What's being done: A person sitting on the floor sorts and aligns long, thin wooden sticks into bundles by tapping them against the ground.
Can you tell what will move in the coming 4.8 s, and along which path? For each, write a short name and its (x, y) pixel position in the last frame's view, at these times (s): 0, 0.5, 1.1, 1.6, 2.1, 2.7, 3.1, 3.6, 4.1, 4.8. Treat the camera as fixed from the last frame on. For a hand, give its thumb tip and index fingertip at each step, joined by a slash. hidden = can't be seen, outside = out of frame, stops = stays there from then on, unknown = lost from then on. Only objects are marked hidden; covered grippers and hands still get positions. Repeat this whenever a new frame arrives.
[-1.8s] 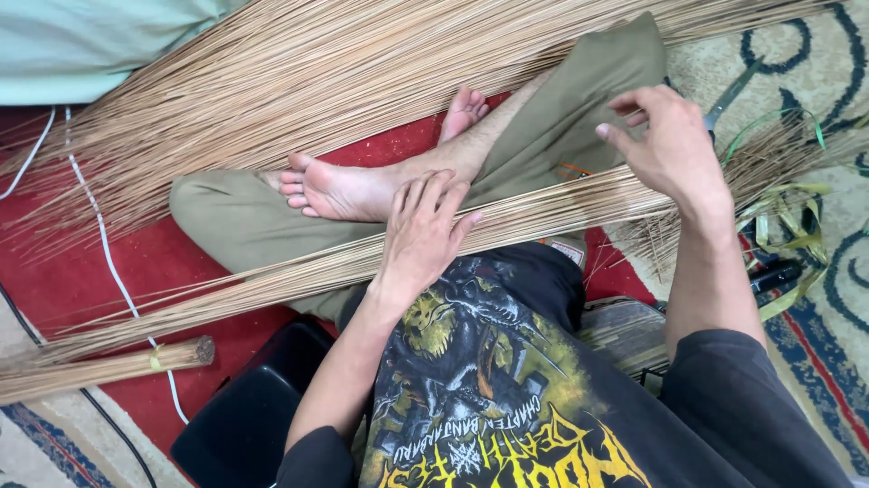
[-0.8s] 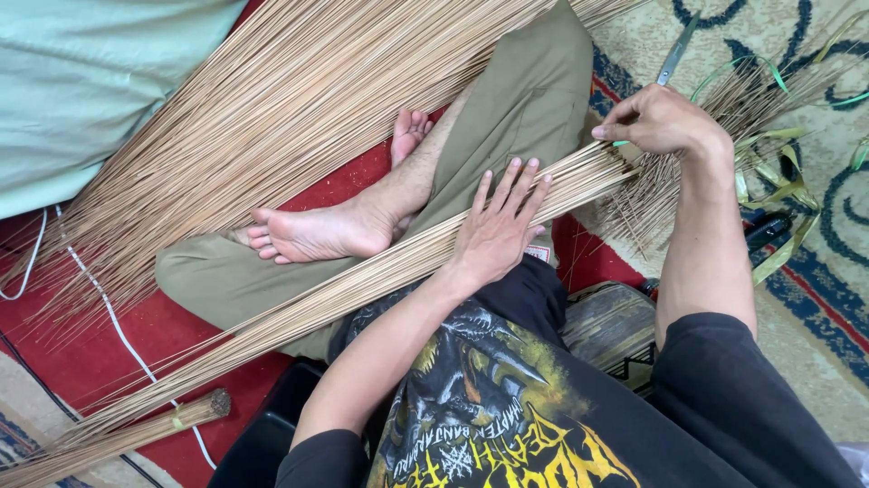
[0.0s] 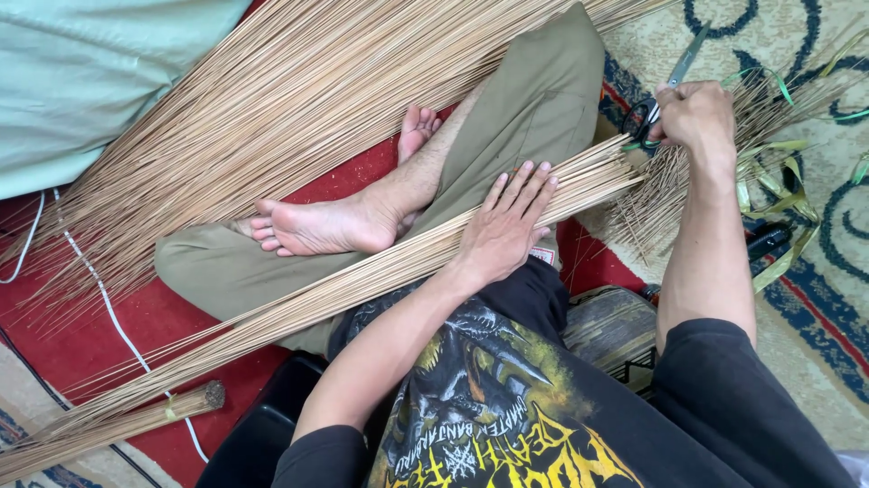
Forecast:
loose bundle of long thin sticks: (387, 267) (382, 270) (366, 285) (364, 293) (364, 293) (364, 293) (364, 293) (364, 293) (364, 293) (330, 300)
single thin stick: hidden hidden hidden hidden hidden hidden hidden (307, 96) (297, 168) (334, 282)
left hand: (546, 229)/(551, 176) (549, 230)/(551, 175) (545, 227)/(522, 154) (316, 147)/(291, 119) (281, 134)/(269, 119) (293, 135)/(286, 122) (289, 126)/(289, 117) (253, 161)/(250, 138) (221, 233)/(209, 225) (299, 305)/(306, 291)
right hand: (661, 88)/(657, 120) (611, 126)/(621, 141) (561, 108)/(572, 82) (395, 101)/(385, 80) (357, 74)/(350, 64) (365, 67)/(365, 65) (365, 63)/(366, 62) (407, 47)/(393, 43) (431, 100)/(425, 99) (405, 253)/(400, 246)

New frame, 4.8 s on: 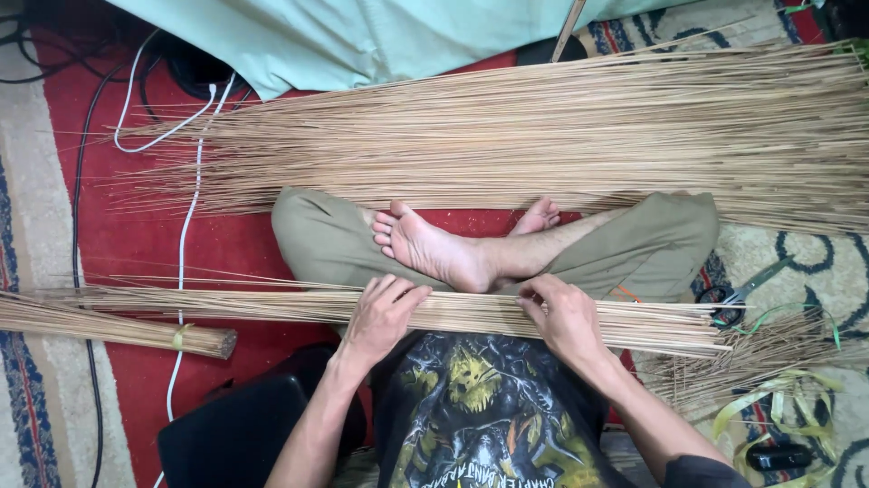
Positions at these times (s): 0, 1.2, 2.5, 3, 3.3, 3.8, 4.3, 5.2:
loose bundle of long thin sticks: (414, 309) (431, 297) (431, 297) (431, 297) (431, 297) (431, 297) (431, 297) (438, 286)
single thin stick: hidden hidden hidden hidden hidden (477, 174) (436, 265) hidden
left hand: (423, 296)/(432, 289) (444, 218)/(443, 220) (446, 187)/(455, 178) (464, 176)/(468, 173) (461, 174)/(472, 160) (419, 181)/(424, 173) (427, 269)/(428, 265) (435, 267)/(432, 258)
right hand: (521, 304)/(520, 296) (534, 218)/(538, 208) (555, 181)/(556, 179) (563, 187)/(554, 170) (573, 186)/(564, 165) (590, 185)/(581, 175) (570, 276)/(567, 273) (572, 275)/(572, 265)

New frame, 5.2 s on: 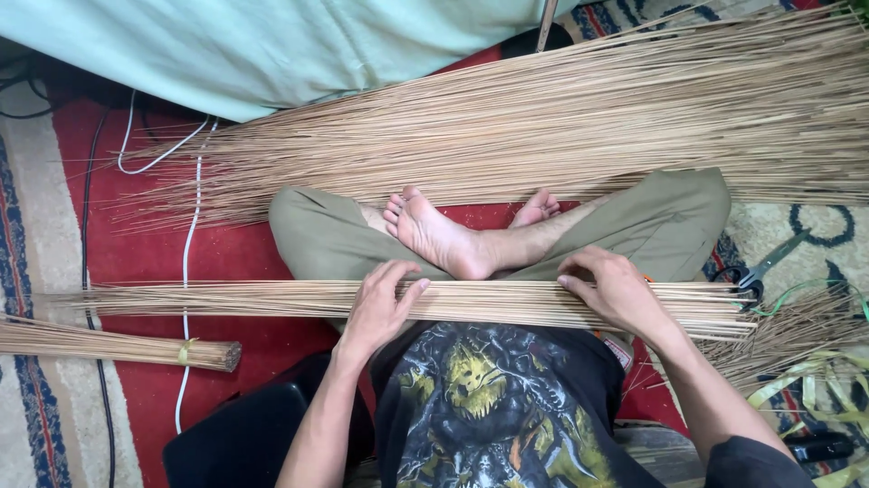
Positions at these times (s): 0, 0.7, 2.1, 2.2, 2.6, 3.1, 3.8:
single thin stick: hidden hidden hidden hidden (489, 182) (467, 208) hidden
left hand: (425, 282)/(422, 274) (450, 209)/(447, 161) (446, 206)/(446, 192) (447, 204)/(449, 188) (440, 200)/(452, 192) (356, 231)/(365, 219) (412, 296)/(418, 289)
right hand: (563, 283)/(562, 274) (557, 210)/(540, 153) (550, 185)/(552, 186) (550, 186)/(553, 185) (549, 183)/(551, 182) (572, 202)/(572, 198) (500, 300)/(499, 294)

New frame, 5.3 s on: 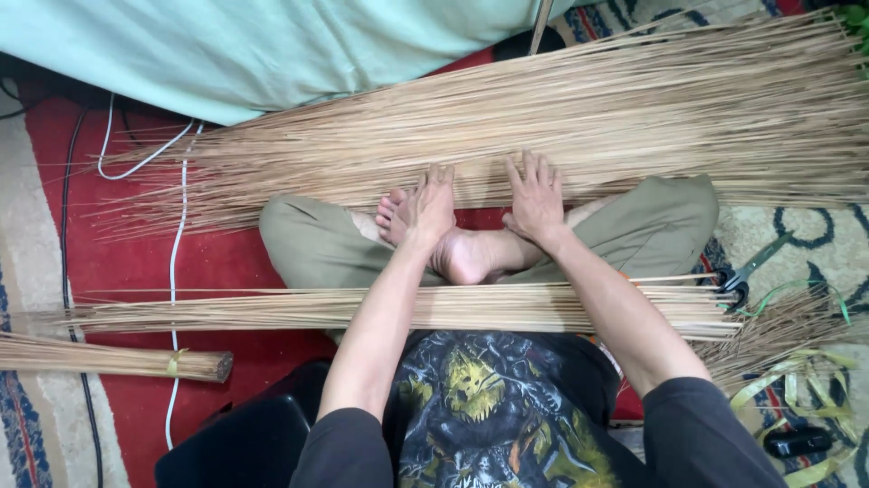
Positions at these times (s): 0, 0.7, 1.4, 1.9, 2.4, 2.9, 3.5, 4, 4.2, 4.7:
large spread pile of thin sticks: (496, 133) (495, 119) (505, 111) (503, 111) (501, 108) (511, 100) (535, 98) (510, 125) stops
left hand: (444, 209)/(453, 168) (437, 191)/(449, 151) (432, 172)/(435, 144) (427, 176)/(429, 146) (408, 181)/(407, 146) (401, 171)/(397, 147) (457, 189)/(462, 146) (463, 178)/(456, 171) (461, 176)/(455, 175) (446, 169)/(450, 161)
right hand: (508, 217)/(510, 162) (512, 189)/(495, 151) (523, 186)/(504, 144) (536, 182)/(513, 147) (545, 179)/(538, 143) (541, 182)/(568, 137) (552, 189)/(566, 151) (567, 168)/(561, 169) (568, 168)/(563, 168) (582, 160)/(576, 159)

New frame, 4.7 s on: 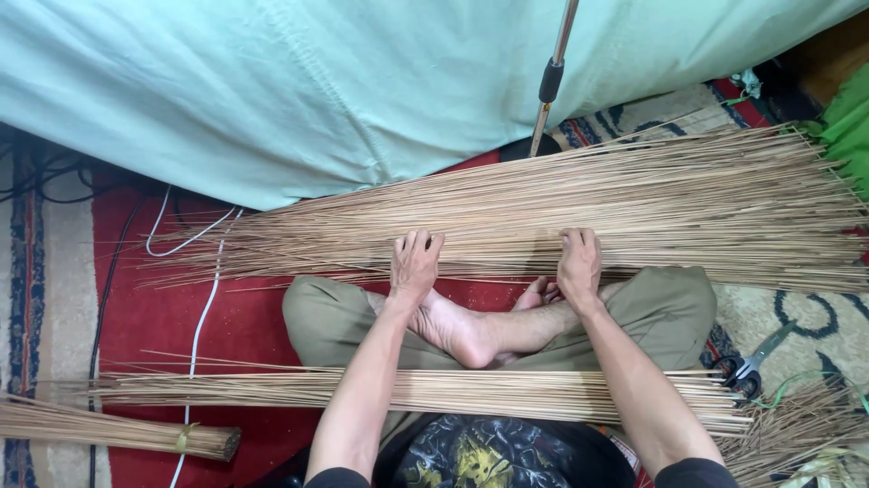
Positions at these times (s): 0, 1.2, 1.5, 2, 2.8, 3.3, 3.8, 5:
loose bundle of long thin sticks: (421, 390) (421, 390) (418, 360) (422, 358) (418, 364) (430, 363) (441, 355) (452, 332)
single thin stick: (475, 235) (436, 337) (436, 343) hidden hidden hidden hidden hidden
left hand: (439, 244)/(443, 237) (422, 340)/(426, 335) (389, 350)/(389, 350) (398, 354)/(394, 350) (395, 349)/(387, 352) (404, 344)/(402, 345) (443, 344)/(416, 347) (438, 306)/(433, 303)
right hand: (566, 236)/(560, 235) (501, 338)/(505, 328) (509, 351)/(508, 345) (496, 358)/(501, 357) (477, 389)/(482, 352) (482, 390)/(486, 350) (539, 368)/(525, 337) (554, 306)/(539, 284)

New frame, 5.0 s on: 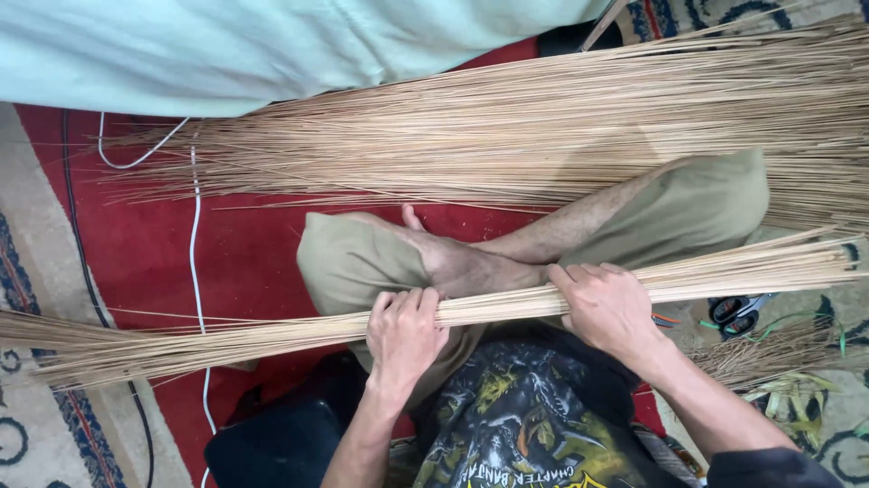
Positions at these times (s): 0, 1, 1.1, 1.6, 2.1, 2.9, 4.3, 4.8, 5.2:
loose bundle of long thin sticks: (455, 312) (433, 340) (438, 345) (432, 359) (442, 367) (434, 362) (434, 362) (434, 362) (437, 351)
single thin stick: hidden hidden hidden hidden hidden hidden (411, 183) (409, 293) hidden
left hand: (440, 305)/(435, 303) (438, 320)/(426, 333) (439, 326)/(425, 340) (432, 352)/(427, 353) (448, 387)/(435, 362) (476, 204)/(468, 187) (472, 196)/(484, 187) (439, 304)/(438, 296) (430, 348)/(430, 345)
right hand: (575, 304)/(560, 276) (563, 354)/(569, 353) (562, 353)/(570, 351) (531, 382)/(527, 365) (521, 398)/(523, 361) (561, 208)/(563, 189) (599, 200)/(590, 191) (596, 302)/(582, 287) (571, 357)/(562, 348)

